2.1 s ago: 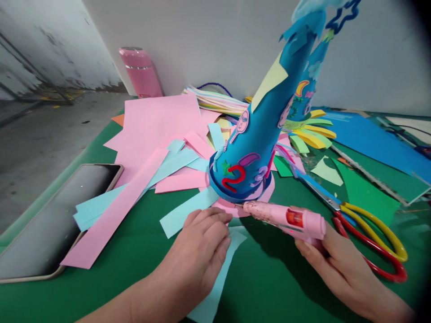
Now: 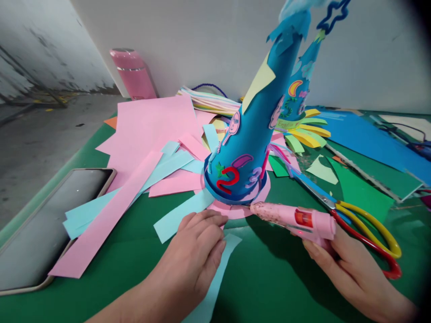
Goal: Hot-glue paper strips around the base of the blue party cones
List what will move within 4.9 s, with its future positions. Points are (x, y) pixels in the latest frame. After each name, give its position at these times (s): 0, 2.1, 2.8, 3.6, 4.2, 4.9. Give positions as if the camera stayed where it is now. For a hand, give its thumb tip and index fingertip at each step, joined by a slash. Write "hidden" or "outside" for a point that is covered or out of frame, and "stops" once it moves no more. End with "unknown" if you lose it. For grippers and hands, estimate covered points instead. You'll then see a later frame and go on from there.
pink hot glue gun: (302, 221) (353, 184) (357, 186) stops
folded light blue paper strip: (215, 281) (216, 284) (238, 285) (238, 252) (236, 247) (239, 246)
left hand: (221, 243)/(226, 250) (218, 244)/(223, 255) (238, 241)/(235, 256) (225, 237)/(234, 230) (230, 238)/(237, 220) (231, 239)/(238, 219)
right hand: (308, 247)/(298, 230) (357, 199)/(360, 192) (256, 244)/(271, 243) (248, 221)/(250, 213) (246, 218)/(249, 201) (250, 214)/(253, 193)

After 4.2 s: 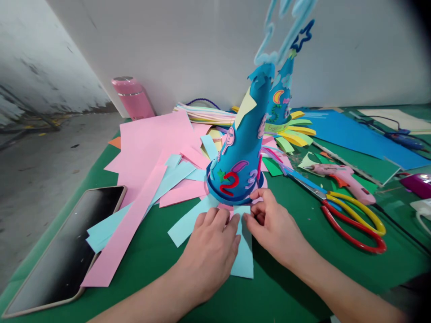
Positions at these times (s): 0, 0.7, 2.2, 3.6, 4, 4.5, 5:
right hand: (249, 215)/(250, 201) (252, 212)/(253, 193) (255, 208)/(264, 178) (252, 224)/(235, 211) (262, 222)/(249, 218) (260, 221)/(247, 215) (260, 219)/(248, 214)

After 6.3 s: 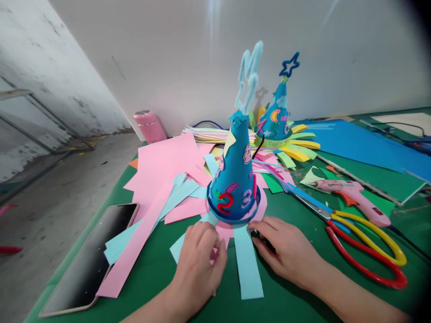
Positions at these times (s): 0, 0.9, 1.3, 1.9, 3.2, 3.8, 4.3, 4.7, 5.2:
left hand: (218, 239)/(218, 253) (238, 260)/(243, 238) (238, 260)/(243, 238) (239, 263)/(243, 241) (236, 260)/(241, 240) (237, 256)/(241, 237) (234, 252)/(237, 247) (177, 209)/(177, 201) (167, 207)/(162, 194)
right hand: (258, 240)/(249, 231) (250, 241)/(238, 231) (250, 241)/(237, 229) (257, 240)/(246, 236) (255, 242)/(240, 230) (257, 237)/(244, 230) (272, 221)/(263, 210) (249, 192)/(265, 148) (230, 196)/(241, 144)

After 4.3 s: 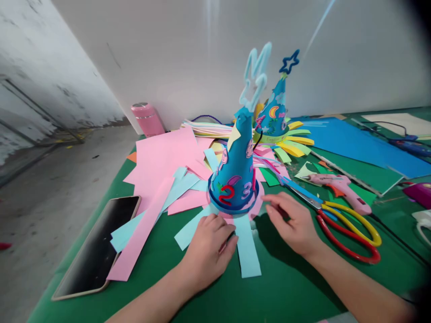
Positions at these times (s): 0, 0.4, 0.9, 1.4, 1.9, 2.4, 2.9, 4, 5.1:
blue party cone with light blue star: (236, 169) (236, 169) (233, 171) (258, 143) (246, 145) (236, 160) (236, 151) (233, 161) (233, 161)
folded light blue paper strip: (247, 247) (247, 247) (247, 247) (259, 244) (203, 214) (200, 210) (196, 202) (192, 200) (192, 200)
long pink paper strip: (142, 228) (142, 228) hidden hidden hidden hidden hidden hidden (164, 197)
bunch of long light blue paper strips: (165, 201) (165, 201) (165, 201) (165, 201) (165, 201) (165, 201) (165, 201) (165, 201) (156, 195)
left hand: (234, 238)/(237, 233) (180, 200)/(179, 193) (169, 199)/(163, 187) (165, 198)/(161, 188) (166, 200)/(162, 189) (168, 198)/(161, 188) (168, 199)/(161, 188) (161, 199)/(152, 186) (154, 195)/(159, 196)
right hand: (269, 210)/(261, 200) (250, 183)/(265, 143) (232, 187)/(243, 138) (252, 176)/(260, 118) (228, 156)/(265, 115) (224, 166)/(258, 132) (226, 158)/(246, 117) (256, 204)/(269, 171) (252, 213)/(257, 185)

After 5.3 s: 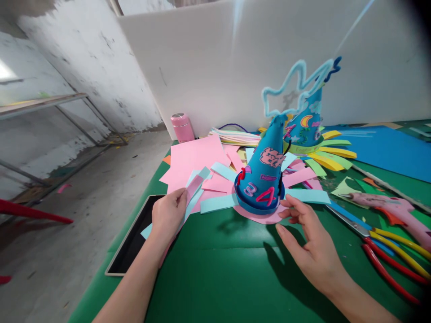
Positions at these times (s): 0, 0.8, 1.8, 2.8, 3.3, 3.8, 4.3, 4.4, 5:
long pink paper strip: (191, 190) (196, 194) (191, 193) (239, 235) (237, 236) (231, 225) (254, 245) (263, 268) (250, 259)
bunch of long light blue paper strips: (191, 199) (192, 189) (180, 207) stops
left hand: (185, 194)/(188, 194) (190, 194)/(191, 201) (194, 198)/(193, 190) (234, 228)/(246, 231) (239, 230)/(244, 235) (231, 223)/(233, 226) (223, 240)/(252, 226) (224, 225)/(256, 233) (257, 241)/(267, 253)
right hand: (281, 227)/(285, 199) (212, 207)/(204, 182) (212, 181)/(205, 176) (252, 263)/(235, 252) (250, 262)/(234, 256) (264, 250)/(258, 223) (269, 232)/(270, 242) (270, 244)/(272, 254) (255, 239)/(254, 238)

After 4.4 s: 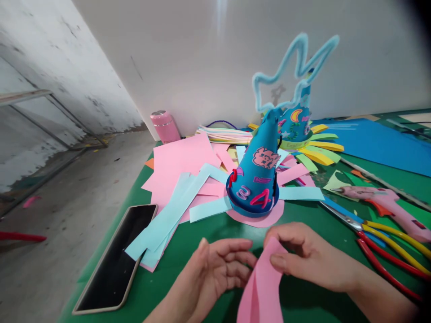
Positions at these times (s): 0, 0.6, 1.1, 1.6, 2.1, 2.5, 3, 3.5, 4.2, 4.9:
long pink paper strip: (263, 287) (247, 277) (252, 280) (254, 279) (251, 274) (256, 269) (262, 241) (260, 239) (256, 245) (258, 244)
left hand: (215, 245)/(253, 246) (255, 253)/(266, 265) (260, 258)/(272, 266) (263, 260)/(275, 274) (254, 252)/(272, 265) (254, 256)/(262, 245) (262, 272)/(256, 260) (256, 259)/(253, 277) (266, 277)/(240, 227) (256, 254)/(250, 271)
right hand: (268, 257)/(272, 267) (252, 252)/(251, 250) (253, 244)/(255, 253) (253, 240)/(259, 255) (253, 239)/(256, 251) (258, 231)/(264, 245) (276, 216)/(284, 234) (279, 215)/(282, 229) (276, 232)/(275, 240) (279, 218)/(282, 233)

